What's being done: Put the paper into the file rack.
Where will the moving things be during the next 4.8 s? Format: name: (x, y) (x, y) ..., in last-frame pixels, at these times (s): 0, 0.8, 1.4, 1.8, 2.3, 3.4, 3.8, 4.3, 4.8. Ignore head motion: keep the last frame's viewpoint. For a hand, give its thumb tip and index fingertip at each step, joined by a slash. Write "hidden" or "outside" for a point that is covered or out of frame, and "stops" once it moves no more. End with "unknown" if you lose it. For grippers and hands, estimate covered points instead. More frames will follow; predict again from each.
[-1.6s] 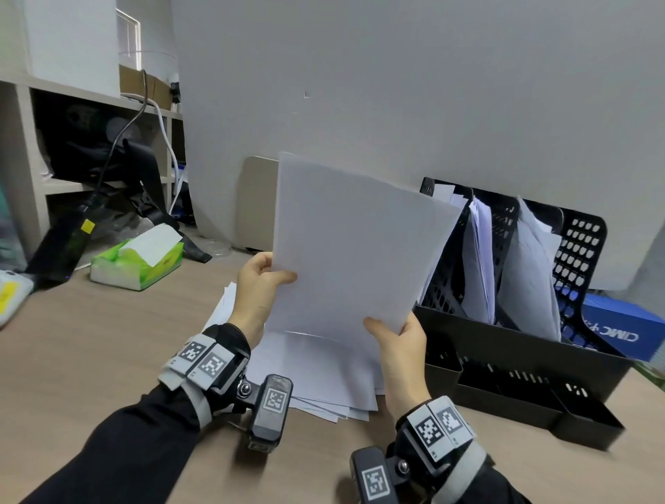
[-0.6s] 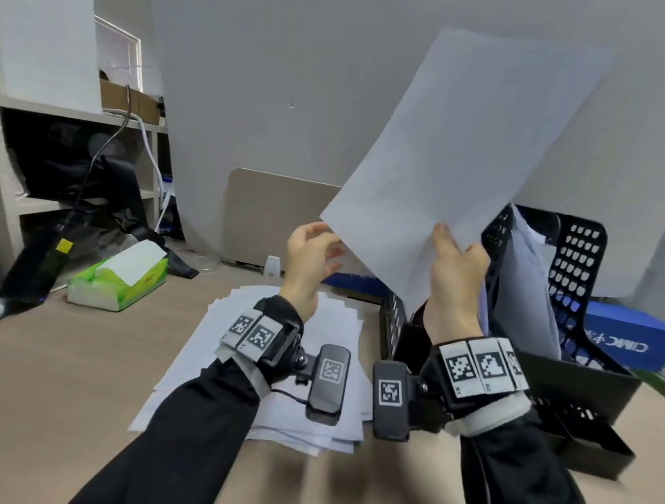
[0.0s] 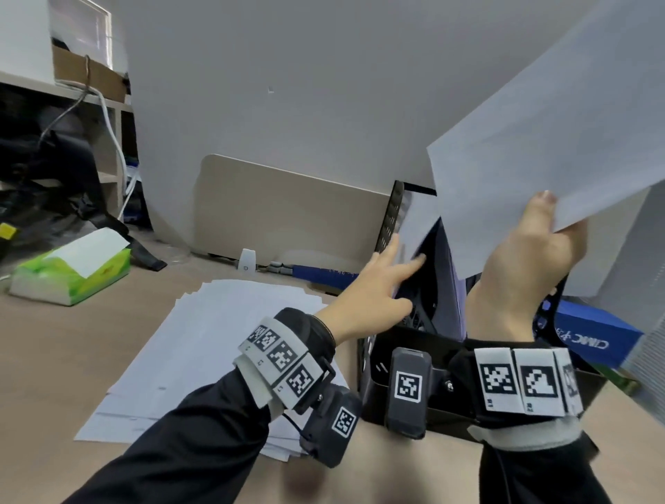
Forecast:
blank white paper sheet: (561, 140) (493, 119) (353, 204) (365, 211) (411, 199) (412, 244) stops
white sheet with printed text: (223, 348) (223, 348) (223, 348) (223, 348) (223, 348) (223, 348) (223, 348) (223, 348) (251, 391)
left hand: (403, 301)/(430, 254) (400, 280)/(398, 230) (390, 271)/(412, 263) (399, 278)/(396, 288) (407, 259)/(389, 223) (252, 304)/(264, 305) (253, 325)/(261, 328) (255, 324)/(267, 331) (277, 327)/(280, 334)
right hand: (548, 193)/(546, 183) (454, 204)/(455, 173) (389, 238)/(384, 209) (398, 271)/(380, 266) (382, 259)/(387, 256) (335, 313)/(325, 302) (325, 364)/(317, 363) (323, 370)/(326, 360) (323, 372)/(317, 356)

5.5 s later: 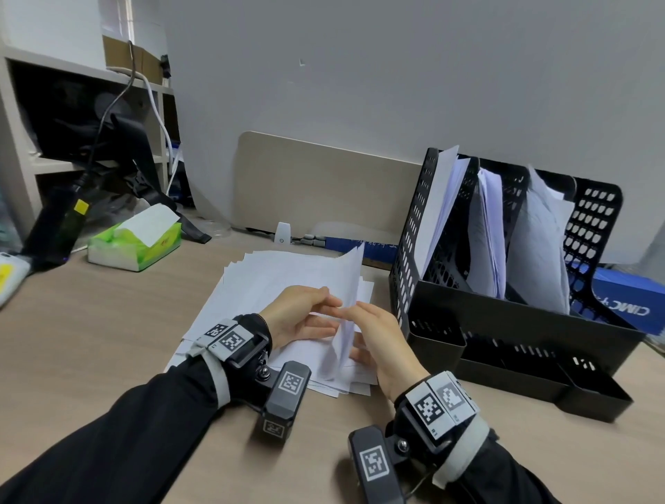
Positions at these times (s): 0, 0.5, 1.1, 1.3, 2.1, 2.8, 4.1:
white sheet with printed text: (327, 307) (327, 300) (325, 298) (332, 282) (340, 270) (353, 254) outside
left hand: (327, 292)/(337, 307) (357, 290)/(348, 308) (323, 281)/(321, 290) (325, 267)/(325, 279) (318, 245)/(335, 247) (296, 262)/(308, 264) (475, 233)/(503, 209)
right hand: (339, 312)/(335, 305) (336, 305)/(327, 303) (362, 311)/(362, 292) (361, 299)/(365, 279) (370, 282)/(356, 305) (378, 277)/(373, 264) outside

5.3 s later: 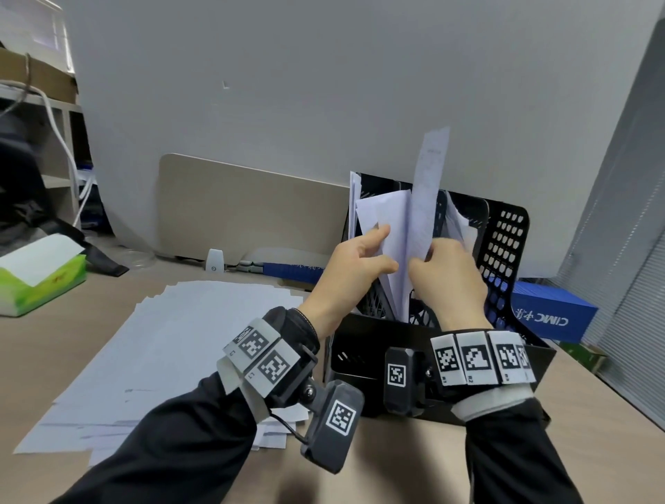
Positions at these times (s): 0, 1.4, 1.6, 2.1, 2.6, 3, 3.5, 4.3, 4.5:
white sheet with printed text: (424, 213) (408, 241) (412, 240) (405, 249) stops
blank white paper sheet: (187, 353) (187, 353) (187, 353) (187, 353) (187, 353) (187, 353) (200, 375) (203, 298) (201, 261)
left hand: (390, 264)/(383, 223) (392, 270)/(410, 240) (387, 266)/(407, 243) (304, 262)/(324, 258) (227, 321)/(240, 319) (244, 336)/(254, 335) (248, 336)/(254, 338) (244, 324)/(256, 318) (194, 319)/(186, 314)
right hand: (422, 262)/(423, 266) (400, 273)/(409, 267) (412, 234)/(418, 228) (354, 217)/(338, 214) (277, 324)/(272, 327) (282, 356)/(287, 352) (283, 362)/(287, 354) (281, 343)/(278, 333) (285, 321)/(287, 328)

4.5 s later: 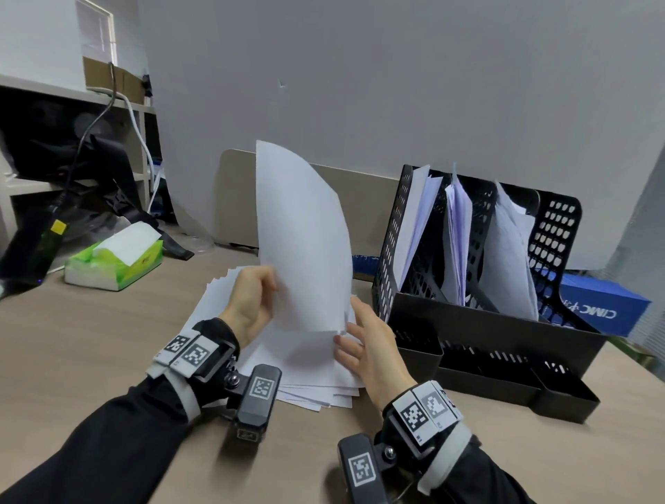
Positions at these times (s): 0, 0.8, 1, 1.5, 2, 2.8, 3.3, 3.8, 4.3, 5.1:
blank white paper sheet: (303, 241) (335, 240) (332, 259) (358, 221) (475, 100) (539, 130) (428, 175) (426, 198) (416, 217) (417, 214)
left hand: (270, 295)/(271, 288) (301, 278)/(298, 263) (301, 270)/(325, 275) (292, 261)/(308, 274) (340, 220)/(372, 235) (409, 289)/(402, 240) (410, 290)/(400, 238) (413, 290)/(400, 237) (414, 292)/(405, 239) (409, 282)/(399, 230)
right hand: (349, 299)/(346, 307) (344, 320)/(339, 302) (322, 333)/(318, 321) (352, 299)/(351, 286) (418, 202)/(423, 187) (486, 201)/(482, 194) (424, 213)/(429, 213) (429, 219)/(433, 219) (414, 231)/(418, 234) (418, 232)/(415, 234)

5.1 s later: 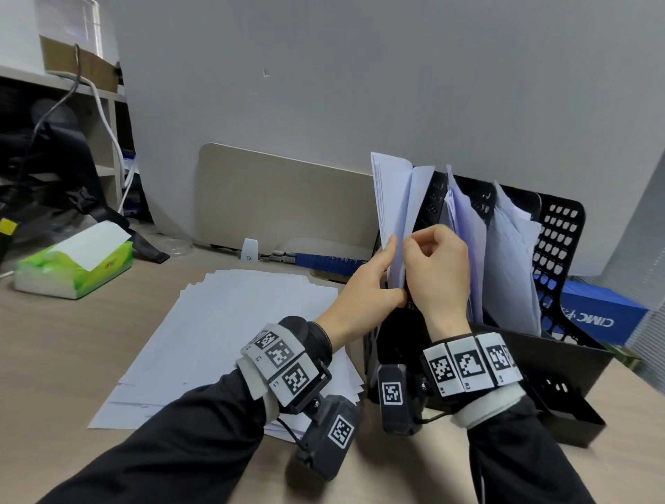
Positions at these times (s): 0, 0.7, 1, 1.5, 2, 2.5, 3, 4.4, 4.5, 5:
blank white paper sheet: (412, 220) (406, 234) (406, 234) (406, 234) (406, 234) (406, 234) (406, 234) (406, 234) (406, 234) hidden
blank white paper sheet: (237, 339) (237, 339) (237, 339) (237, 339) (255, 362) (262, 345) (273, 342) (282, 318) (287, 292) (387, 100)
left hand: (401, 294)/(391, 234) (307, 281)/(320, 259) (267, 311)/(276, 306) (275, 322)/(286, 323) (274, 325)/(287, 325) (293, 322)/(300, 334) (297, 315)/(300, 330) (247, 286)/(240, 291) (247, 294)/(246, 294) (300, 264)/(313, 266)
right hand: (412, 238)/(408, 240) (341, 259)/(340, 261) (315, 315)/(308, 312) (327, 341)/(334, 338) (327, 346)/(335, 343) (289, 348)/(281, 338) (307, 322)/(313, 320) (317, 349)/(317, 328) (325, 341)/(322, 316) (406, 214)/(412, 188)

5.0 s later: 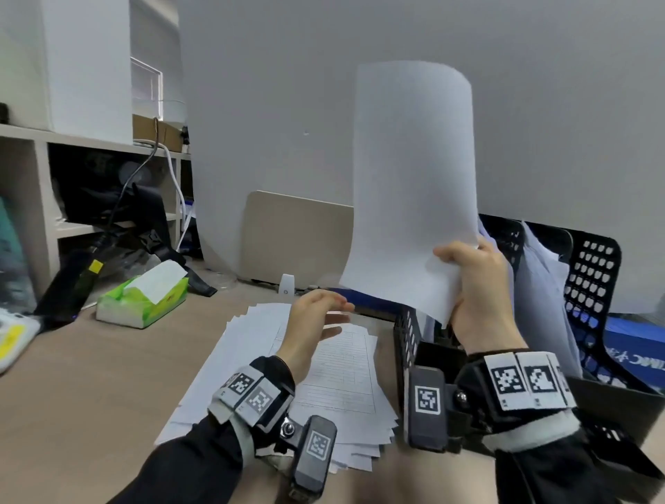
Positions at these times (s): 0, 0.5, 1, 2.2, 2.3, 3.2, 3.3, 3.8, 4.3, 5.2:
blank white paper sheet: (412, 187) (579, 158) (506, 179) (464, 230) (456, 234) (435, 269) (427, 284) stops
white sheet with printed table: (338, 374) (338, 374) (338, 374) (338, 374) (338, 374) (338, 374) (338, 374) (338, 374) (338, 374) (317, 397)
left hand: (336, 300)/(348, 302) (448, 307)/(452, 257) (437, 303)/(436, 254) (437, 303)/(429, 256) (437, 303)/(429, 256) (403, 288)/(411, 245) (383, 295)/(395, 262) (317, 339)/(322, 336) (323, 348)/(330, 346) (325, 361)/(339, 355)
right hand: (434, 257)/(438, 235) (534, 221)/(564, 197) (470, 237)/(493, 228) (463, 244)/(473, 250) (453, 249)/(463, 256) (429, 263)/(424, 260) (405, 283)/(399, 279) (360, 373)/(353, 377) (364, 383)/(382, 362) (364, 415)/(343, 384)

